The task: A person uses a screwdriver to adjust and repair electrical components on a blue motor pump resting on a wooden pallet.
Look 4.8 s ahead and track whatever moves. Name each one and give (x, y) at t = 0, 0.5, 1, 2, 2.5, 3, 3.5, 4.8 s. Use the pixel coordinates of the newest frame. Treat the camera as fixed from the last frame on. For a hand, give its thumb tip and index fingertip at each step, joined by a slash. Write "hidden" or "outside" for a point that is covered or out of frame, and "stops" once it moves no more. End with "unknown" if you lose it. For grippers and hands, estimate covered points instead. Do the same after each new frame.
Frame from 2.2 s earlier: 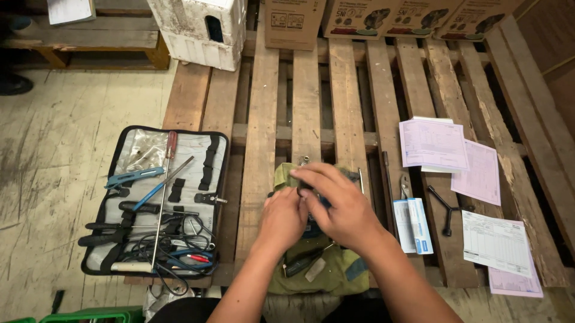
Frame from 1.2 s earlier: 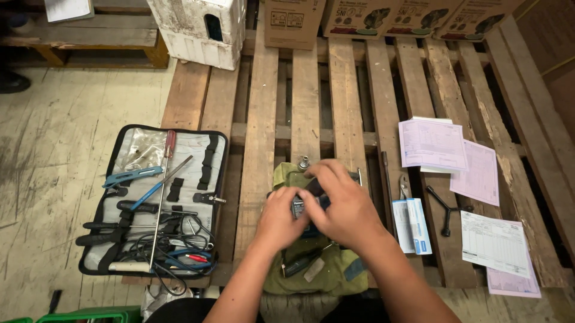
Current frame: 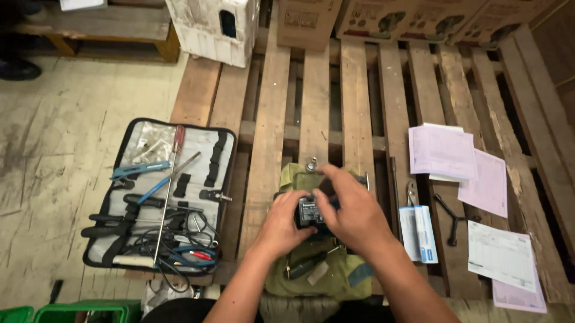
left hand: (310, 233)/(309, 196) (312, 234)/(308, 198) (312, 203)/(315, 200) stops
right hand: (315, 193)/(317, 170) (307, 196)/(318, 188) (313, 198)/(329, 195) (314, 193)/(324, 172) (313, 195)/(310, 175) (315, 193)/(314, 173) (319, 194)/(314, 165) (319, 189)/(306, 174)

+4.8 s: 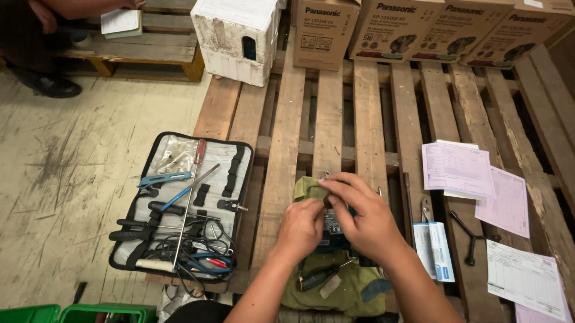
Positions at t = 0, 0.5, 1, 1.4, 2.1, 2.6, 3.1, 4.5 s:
black-handled screwdriver: (330, 201) (330, 203) (339, 204) (337, 226) (367, 258) (374, 242) (360, 228) (407, 279)
blue motor pump: (333, 228) (333, 228) (330, 227) (331, 230) (336, 236) (341, 230) (335, 227) (346, 241)
left hand: (323, 211)/(328, 212) (323, 212)/(330, 212) (331, 247)/(319, 212) (338, 252)/(320, 220) (339, 283)/(328, 231) (348, 272)/(336, 228) (345, 269)/(333, 225) (353, 290)/(347, 243)
right hand: (332, 199)/(320, 184) (332, 201)/(320, 181) (335, 213)/(333, 188) (334, 234)/(330, 212) (375, 270)/(388, 260) (388, 245)/(406, 237) (369, 229)/(386, 214) (421, 300)/(431, 272)

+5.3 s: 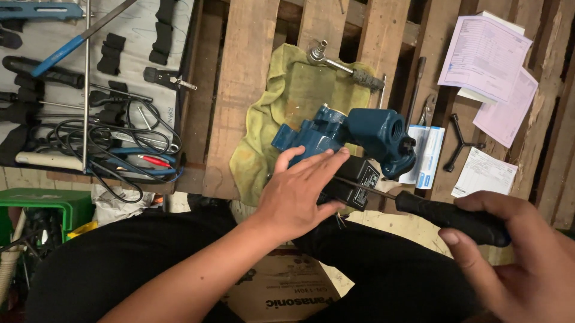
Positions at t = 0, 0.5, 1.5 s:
right hand: (445, 236)/(468, 205) (458, 236)/(476, 201) (451, 233)/(470, 201)

